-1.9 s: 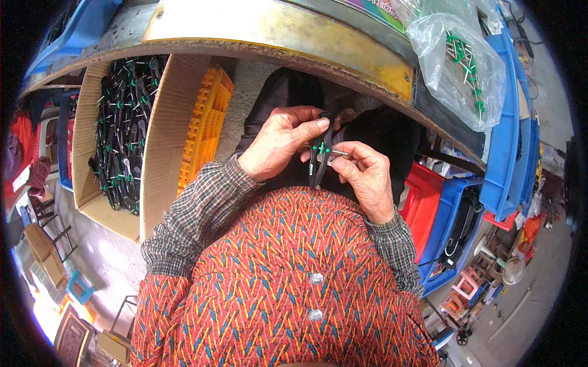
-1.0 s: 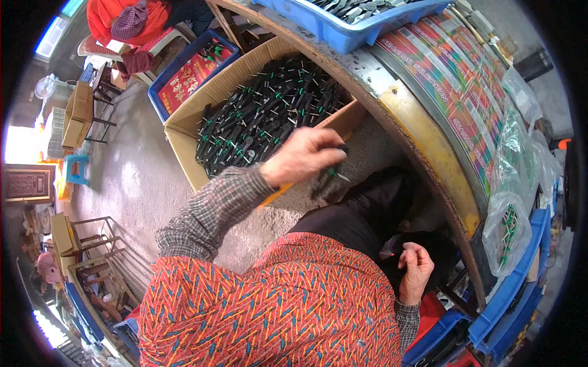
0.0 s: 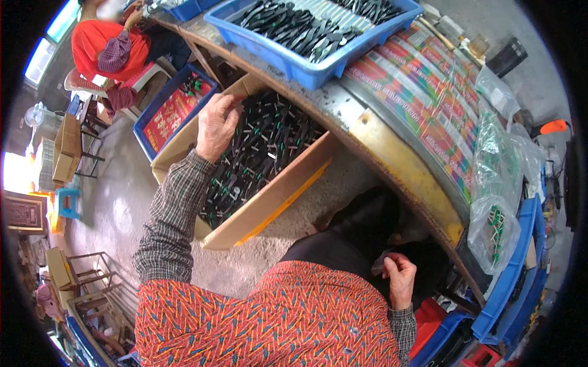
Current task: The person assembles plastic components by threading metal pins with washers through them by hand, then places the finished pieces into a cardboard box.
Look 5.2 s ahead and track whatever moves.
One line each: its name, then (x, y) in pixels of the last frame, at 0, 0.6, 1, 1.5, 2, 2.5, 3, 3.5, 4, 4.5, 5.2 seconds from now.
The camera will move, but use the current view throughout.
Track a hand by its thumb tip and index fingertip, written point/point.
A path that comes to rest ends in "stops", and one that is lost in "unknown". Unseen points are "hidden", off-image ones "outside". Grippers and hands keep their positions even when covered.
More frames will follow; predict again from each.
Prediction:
black plastic arm with round end: hidden hidden hidden hidden (322, 7) (401, 122) (427, 213) (416, 251) (407, 250) (401, 253) (397, 253)
metal pin with green washer: hidden hidden hidden hidden hidden hidden (479, 256) (428, 272) (418, 268) (414, 268) (407, 275)
left hand: (238, 107)/(241, 97) (298, 30)/(294, 24) (302, 36)/(298, 28) (302, 25)/(300, 18) (318, 13)/(321, 5) (401, 123)/(403, 118) (425, 218)/(424, 216) (419, 260)/(415, 257) (411, 258)/(401, 260) (405, 259)/(394, 262) (397, 261)/(398, 258)
right hand: (387, 260)/(383, 260) (385, 257)/(382, 257) (383, 256)/(380, 256) (439, 266)/(443, 263) (493, 237)/(498, 233) (491, 233)/(494, 231) (479, 263)/(483, 263) (428, 278)/(437, 276) (426, 273)/(419, 275) (420, 273)/(418, 274) (402, 279)/(408, 273)

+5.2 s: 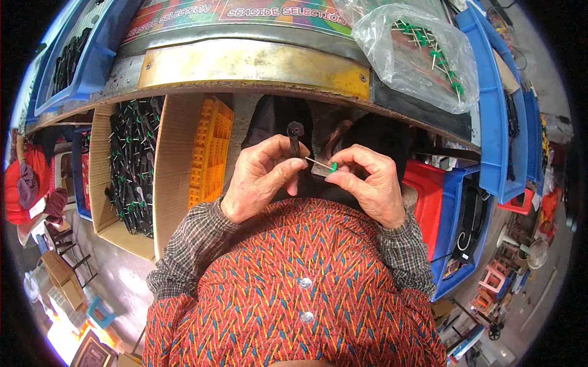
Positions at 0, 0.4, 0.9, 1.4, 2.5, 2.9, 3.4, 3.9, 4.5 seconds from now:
black plastic arm with round end: (296, 153) (279, 157) (266, 168) (257, 172) (261, 177) (253, 175) (251, 175) (253, 175) (256, 174)
metal pin with green washer: (334, 169) (317, 175) (303, 181) (292, 183) (287, 185) (287, 184) (280, 185) stops
left hand: (301, 162)/(303, 157) (281, 168)/(280, 159) (261, 174)/(268, 162) (251, 179)/(262, 167) (260, 185)/(262, 173) (251, 182)/(256, 169) (246, 181)/(257, 172) (251, 183)/(258, 172) (258, 183)/(260, 172)
right hand: (329, 179)/(334, 166) (312, 187)/(319, 174) (297, 192)/(308, 178) (289, 195)/(297, 179) (286, 194)/(292, 181) (285, 194)/(292, 181) (278, 195)/(289, 182) stops

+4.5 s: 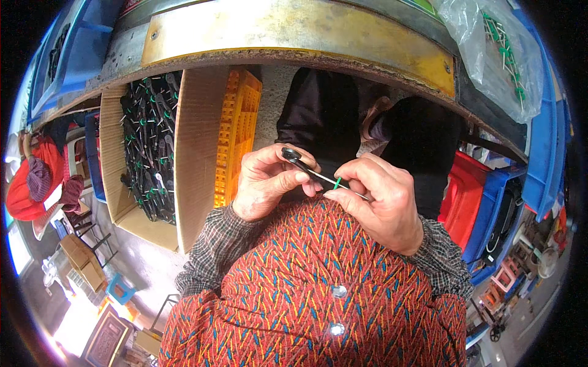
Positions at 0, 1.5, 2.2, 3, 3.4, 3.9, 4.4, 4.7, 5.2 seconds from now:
black plastic arm with round end: (303, 167) (311, 168) (313, 166) (329, 162) (368, 165) (386, 176) (380, 165) stops
metal pin with green washer: (337, 183) (341, 177) (341, 176) (356, 174) (383, 173) (394, 173) (388, 163) stops
left hand: (306, 178)/(308, 165) (318, 180)/(317, 174) (317, 181)/(316, 174) (328, 179)/(326, 171) (355, 180)/(354, 165) (381, 184)/(376, 170) (377, 172)/(372, 157) stops
right hand: (333, 194)/(344, 180) (337, 192)/(348, 179) (336, 191)/(346, 174) (347, 185)/(357, 173) (377, 187)/(380, 171) (387, 186)/(389, 166) (382, 178)/(385, 157) (380, 175)/(385, 158) (383, 175)/(383, 162)

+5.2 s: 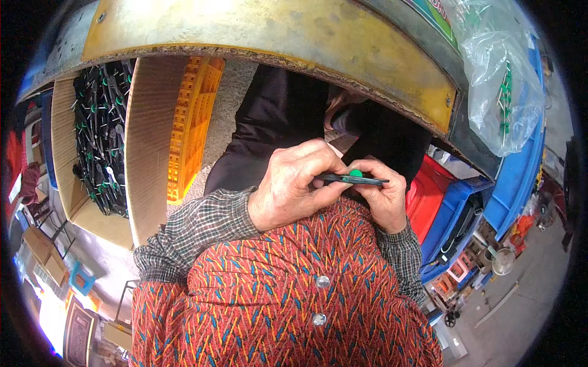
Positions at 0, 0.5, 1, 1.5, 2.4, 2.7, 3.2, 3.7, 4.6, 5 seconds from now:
black plastic arm with round end: (348, 179) (347, 178) (347, 178) (346, 178) (363, 187) (366, 190) (377, 188) (372, 184) (362, 187) (370, 192)
metal pin with green washer: (356, 174) (355, 173) (357, 173) (358, 173) (371, 189) (375, 195) (387, 195) (380, 191) (371, 194) (380, 199)
left hand: (343, 182)/(342, 171) (341, 182)/(341, 169) (340, 182)/(339, 171) (341, 181)/(339, 172) (365, 205)/(374, 183) (370, 206)/(380, 191) (381, 203)/(388, 189) (375, 196)/(379, 184) (367, 199)/(371, 188) (378, 205)/(382, 193)
right hand: (350, 184)/(350, 170) (351, 184)/(348, 169) (358, 176)/(359, 169) (361, 176)/(358, 171) (378, 197)/(378, 192) (381, 205)/(383, 198) (521, 209)/(521, 207) (502, 188)/(506, 191) (504, 184)/(506, 184) (530, 201)/(531, 201)

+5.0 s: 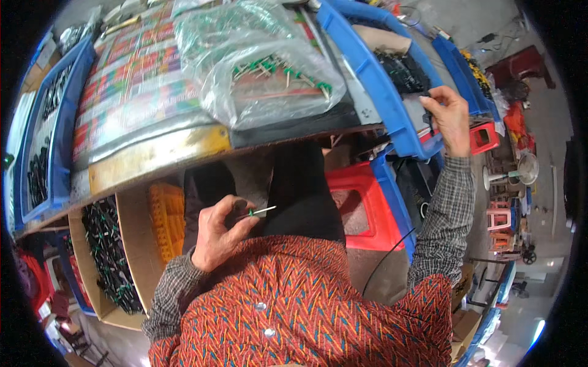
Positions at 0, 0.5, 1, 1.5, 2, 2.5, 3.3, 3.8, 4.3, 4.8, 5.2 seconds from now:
black plastic arm with round end: (239, 212) (230, 213) (227, 212) (231, 216) (236, 213) (240, 213) (241, 211) (244, 211) (246, 213) stops
black plastic arm with round end: (429, 114) (317, 164) (282, 191) (277, 197) (275, 198) (275, 201) (276, 207) (270, 209) (271, 212) (268, 213) (269, 208)
left hand: (253, 218)/(249, 209) (247, 218)/(245, 208) (242, 221)/(236, 209) (246, 223)/(240, 210) (250, 219)/(245, 210) (252, 220)/(247, 211) (250, 220)/(242, 205) (251, 221)/(243, 206) (249, 236)/(253, 219) (251, 230)/(250, 218) (254, 224)/(249, 210)
right hand: (422, 98)/(426, 97) (317, 177)/(323, 174) (281, 199)/(278, 194) (274, 205)/(272, 197) (273, 206)/(273, 196) (271, 208)/(272, 198) (276, 208)/(271, 199) (275, 208)/(269, 202) (274, 217)/(274, 215) (268, 216)/(264, 200) (273, 197)/(267, 206)

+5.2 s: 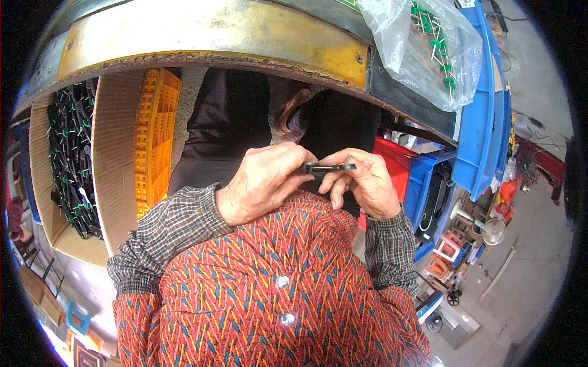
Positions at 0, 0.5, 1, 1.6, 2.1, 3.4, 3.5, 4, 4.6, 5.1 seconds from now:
black plastic arm with round end: (302, 169) (286, 150) (285, 150) (278, 154) (281, 153) (276, 160) (275, 156) (275, 153) (280, 157) (282, 142)
metal pin with green washer: (308, 168) (300, 156) (300, 155) (300, 152) (303, 142) (290, 155) (288, 150) (284, 153) (284, 159) (294, 148)
black plastic arm with round end: (332, 168) (326, 155) (324, 150) (324, 140) (323, 123) (305, 133) (302, 129) (295, 140) (294, 152) (302, 139)
left hand: (305, 180)/(310, 163) (302, 167)/(300, 148) (297, 150)/(303, 149) (293, 145)/(310, 123) (306, 141)/(312, 101) (287, 122)/(304, 114) (281, 110)/(301, 114) (263, 103)/(290, 122) (270, 109)/(291, 140) (283, 140)/(280, 121)
right hand: (347, 160)/(326, 162) (327, 163)/(321, 157) (328, 158)/(319, 152) (329, 150)/(320, 144) (277, 196)/(338, 110) (280, 184)/(311, 129) (279, 178)/(306, 128) (276, 176)/(294, 137) (278, 175)/(290, 153) (293, 160)/(294, 151)

